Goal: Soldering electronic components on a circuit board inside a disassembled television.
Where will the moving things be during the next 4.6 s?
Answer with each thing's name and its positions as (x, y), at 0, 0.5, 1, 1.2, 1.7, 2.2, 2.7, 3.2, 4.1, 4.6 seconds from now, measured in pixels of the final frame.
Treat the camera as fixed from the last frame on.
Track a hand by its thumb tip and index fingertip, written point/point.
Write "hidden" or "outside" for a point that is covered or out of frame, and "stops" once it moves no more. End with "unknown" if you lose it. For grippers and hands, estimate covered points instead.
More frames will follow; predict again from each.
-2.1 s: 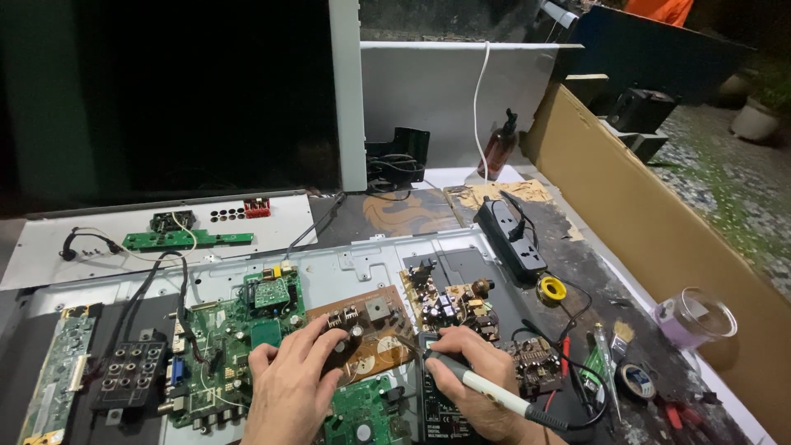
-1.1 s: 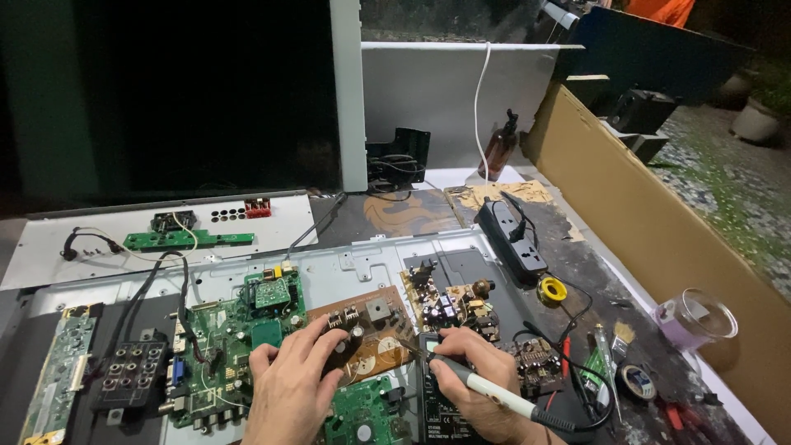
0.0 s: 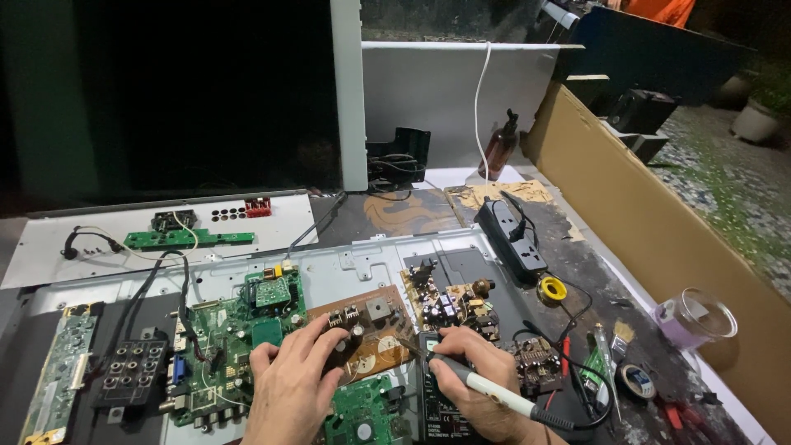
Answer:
white and grey soldering iron: (484, 384) (484, 383) (482, 384) (482, 386) (474, 398) (478, 387) (484, 384) (483, 384) (490, 382) (489, 381)

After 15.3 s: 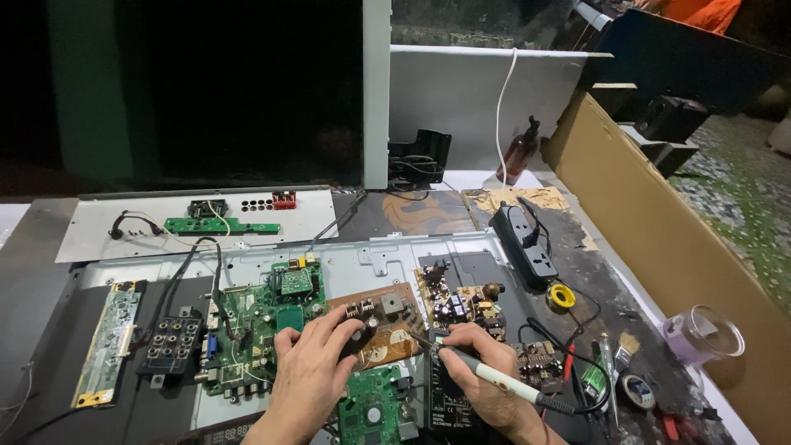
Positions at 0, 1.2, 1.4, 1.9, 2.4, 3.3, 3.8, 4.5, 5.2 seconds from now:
white and grey soldering iron: (492, 376) (473, 386) (472, 386) (473, 385) (473, 385) (472, 395) stops
right hand: (444, 352)/(444, 344) (422, 370)/(423, 349) (422, 370)/(423, 350) (423, 369)/(424, 350) (425, 368)/(423, 348) (423, 378)/(423, 354) (417, 382)/(414, 361) (419, 383)/(414, 359) (422, 380)/(418, 355)

